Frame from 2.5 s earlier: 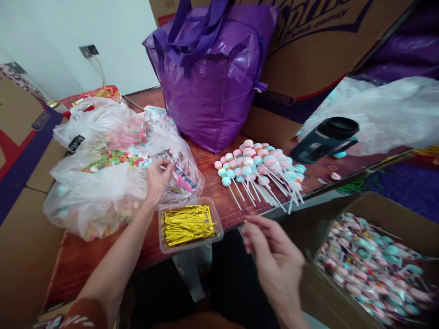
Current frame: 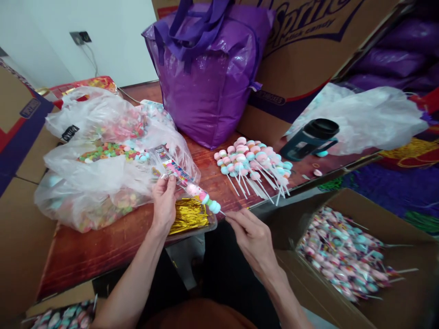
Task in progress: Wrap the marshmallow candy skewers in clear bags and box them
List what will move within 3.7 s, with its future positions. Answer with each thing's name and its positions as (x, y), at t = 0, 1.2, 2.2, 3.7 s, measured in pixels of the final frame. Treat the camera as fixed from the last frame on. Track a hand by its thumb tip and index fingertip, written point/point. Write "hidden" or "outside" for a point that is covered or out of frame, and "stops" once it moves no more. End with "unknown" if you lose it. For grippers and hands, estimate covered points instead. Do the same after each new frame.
clear printed candy bag: (180, 178) (182, 177) (157, 180) (186, 181)
pastel marshmallow skewer: (204, 198) (191, 187) (160, 184) (185, 184)
left hand: (175, 175)/(174, 176) (196, 184)/(200, 190) (172, 197)/(176, 196) (182, 200)/(176, 198)
right hand: (230, 217)/(222, 218) (204, 207)/(200, 214) (172, 206)/(170, 212) (187, 208)/(188, 218)

